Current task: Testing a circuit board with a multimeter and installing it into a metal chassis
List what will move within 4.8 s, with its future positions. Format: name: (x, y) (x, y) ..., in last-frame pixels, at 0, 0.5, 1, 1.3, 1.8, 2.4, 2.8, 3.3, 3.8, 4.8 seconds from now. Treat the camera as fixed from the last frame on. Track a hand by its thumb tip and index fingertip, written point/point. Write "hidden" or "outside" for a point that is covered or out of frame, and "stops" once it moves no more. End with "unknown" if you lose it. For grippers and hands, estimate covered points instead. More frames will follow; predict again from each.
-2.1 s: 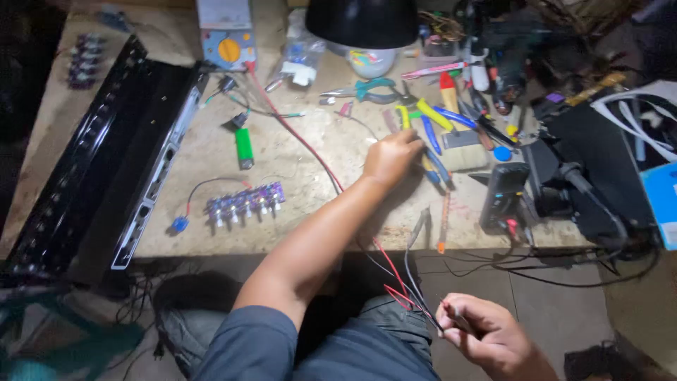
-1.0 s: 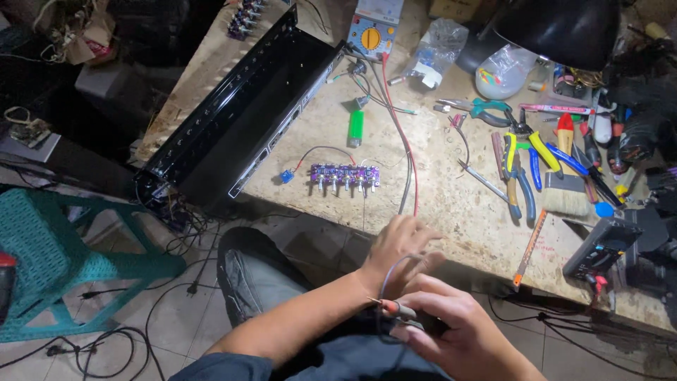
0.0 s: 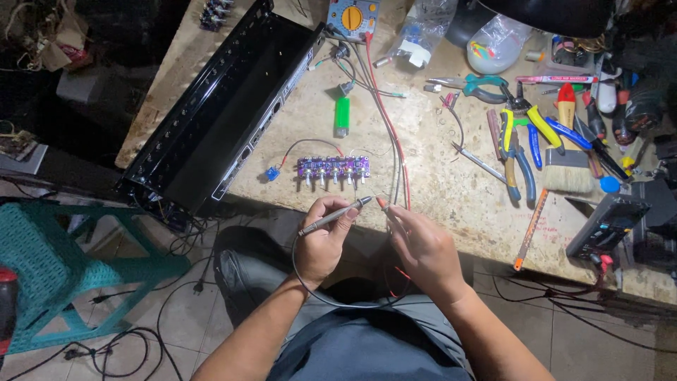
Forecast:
gray multimeter probe with black lead: (334, 216) (313, 190) (320, 187) (319, 189) (319, 190) (321, 190) (321, 191) (319, 190) (319, 189) (345, 216)
red-tipped multimeter probe with red lead: (394, 217) (397, 201) (406, 191) stops
left hand: (349, 210)/(342, 208) (337, 180)/(332, 177) (344, 177)/(335, 177) (344, 178)/(336, 177) (342, 177)/(336, 178) (343, 178)/(336, 179) (342, 178)/(336, 179) (343, 178)/(336, 179) (343, 178)/(335, 178) (353, 199)/(355, 189)
right hand: (389, 227)/(388, 208) (380, 208)/(382, 178) (382, 179)/(382, 168) (379, 180)/(378, 172) (376, 179)/(375, 171) (384, 183)/(381, 179) stops

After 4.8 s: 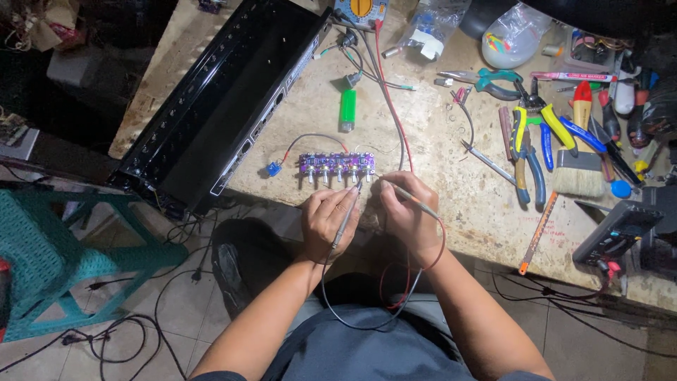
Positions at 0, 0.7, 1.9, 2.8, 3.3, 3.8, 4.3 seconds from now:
gray multimeter probe with black lead: (347, 215) (346, 216) (345, 216) (334, 219) stops
left hand: (357, 201)/(360, 190) (357, 201)/(359, 189) (358, 201)/(359, 190) (342, 201)/(345, 191) stops

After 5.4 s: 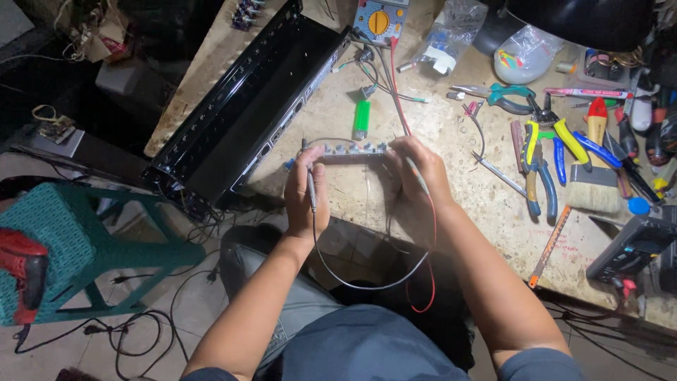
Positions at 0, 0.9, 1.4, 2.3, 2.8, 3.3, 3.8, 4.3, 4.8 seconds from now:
purple circuit board with potentiometers: (352, 155) (357, 141) (357, 141) (356, 149) (352, 172) stops
gray multimeter probe with black lead: (310, 182) (307, 157) (307, 157) (304, 167) (303, 204) (310, 202) (345, 152) stops
red-tipped multimeter probe with red lead: (415, 171) (420, 152) (420, 153) (420, 156) (420, 189) (416, 172) (410, 173) (417, 164) (422, 162)
left hand: (320, 165)/(319, 148) (316, 140)/(318, 128) (317, 140)/(317, 128) (312, 149)/(314, 136) (312, 185)/(314, 173) (322, 185)/(323, 170) (364, 150)/(358, 130) (362, 146)/(356, 128) (355, 140)/(355, 123)
right hand: (385, 152)/(387, 142) (397, 142)/(397, 129) (397, 144)/(399, 130) (387, 160)/(393, 140) (387, 192)/(385, 166) (392, 162)/(391, 149) (384, 165)/(383, 152) (384, 160)/(383, 150) (388, 161)/(385, 156)

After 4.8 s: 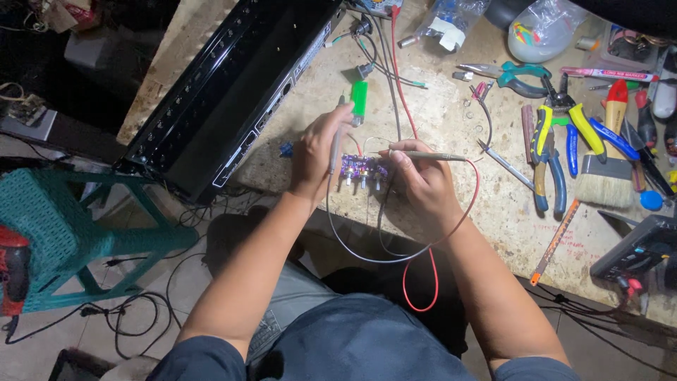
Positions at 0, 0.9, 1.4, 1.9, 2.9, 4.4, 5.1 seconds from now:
gray multimeter probe with black lead: (335, 142) (335, 166) (340, 168) (341, 168) (362, 146) (354, 160) (352, 159)
red-tipped multimeter probe with red lead: (425, 156) (428, 207) (422, 211) (422, 211) (423, 212) (368, 227) (368, 226)
left hand: (351, 128)/(351, 109) (354, 167)/(347, 159) (360, 167)/(352, 162) (360, 167)/(353, 162) (368, 151)/(360, 146) (362, 157)/(359, 153) (363, 159)/(355, 156)
right hand: (388, 155)/(384, 148) (406, 193)/(409, 186) (401, 196)/(403, 191) (401, 196)/(403, 193) (401, 196)/(403, 191) (361, 224)/(361, 210) (363, 218)/(360, 208)

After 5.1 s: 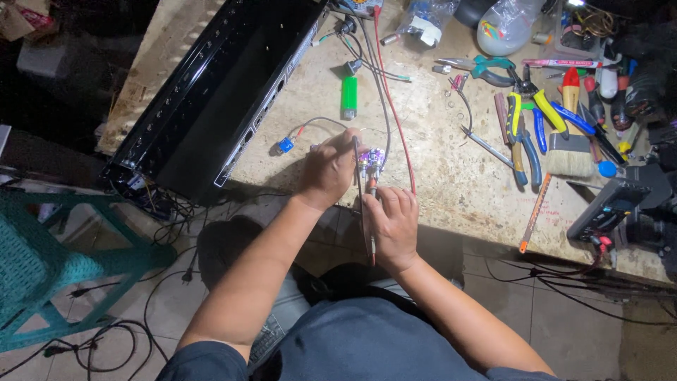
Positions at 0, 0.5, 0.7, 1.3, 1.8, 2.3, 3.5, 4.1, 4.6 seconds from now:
purple circuit board with potentiometers: (362, 158) (362, 158) (362, 158) (362, 158) (362, 158) (362, 158) (349, 136) (372, 108) (378, 106)
gray multimeter probe with black lead: (355, 148) (352, 145) (352, 145) (352, 144) (352, 145) (350, 144) (307, 139) (322, 104) (329, 118)
red-tipped multimeter probe with red lead: (372, 214) (381, 218) (385, 217) (390, 216) (391, 217) (390, 216) (406, 126) (440, 101) (450, 99)
left hand: (367, 148)/(359, 145) (368, 148)/(357, 145) (368, 148)/(358, 144) (371, 149)/(359, 144) (371, 148)/(358, 143) (370, 147)/(358, 143) (311, 127)/(307, 109) (360, 116)/(326, 87) (358, 119)/(339, 104)
right hand: (367, 207)/(364, 197) (369, 215)/(371, 199) (371, 213)/(373, 197) (381, 208)/(378, 195) (382, 207)/(378, 195) (381, 209)/(377, 196) (380, 127)/(395, 119) (412, 104)/(431, 98) (418, 100)/(436, 93)

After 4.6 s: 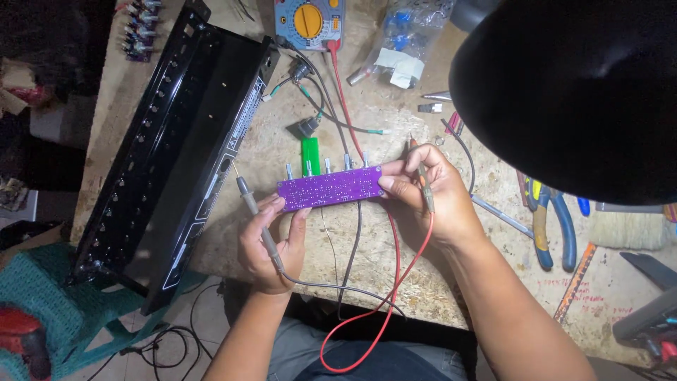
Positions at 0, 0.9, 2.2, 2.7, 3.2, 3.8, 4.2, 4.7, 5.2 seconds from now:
purple circuit board with potentiometers: (331, 188) (332, 192) (332, 195) (333, 195) (332, 194) (331, 191) (331, 192) (328, 205) (327, 220)
gray multimeter probe with black lead: (260, 225) (261, 232) (264, 235) (265, 234) (261, 232) (259, 229) (260, 229) (259, 231) (283, 260)
red-tipped multimeter probe with red lead: (423, 178) (425, 176) (419, 174) (419, 176) (420, 180) (424, 180) (425, 181) (405, 187) (389, 196)
left hand: (305, 211)/(271, 208) (308, 214)/(275, 218) (307, 219)/(278, 226) (309, 219)/(280, 226) (306, 215)/(277, 220) (306, 212)/(272, 216) (305, 212)/(273, 216) (303, 222)/(272, 218) (293, 260)/(283, 228)
right hand: (379, 182)/(404, 169) (381, 186)/(403, 168) (380, 187)/(400, 169) (380, 188)/(400, 169) (377, 190)/(398, 171) (387, 191)/(405, 169) (384, 193)/(401, 172) (376, 210)/(391, 183) (363, 225)/(371, 198)

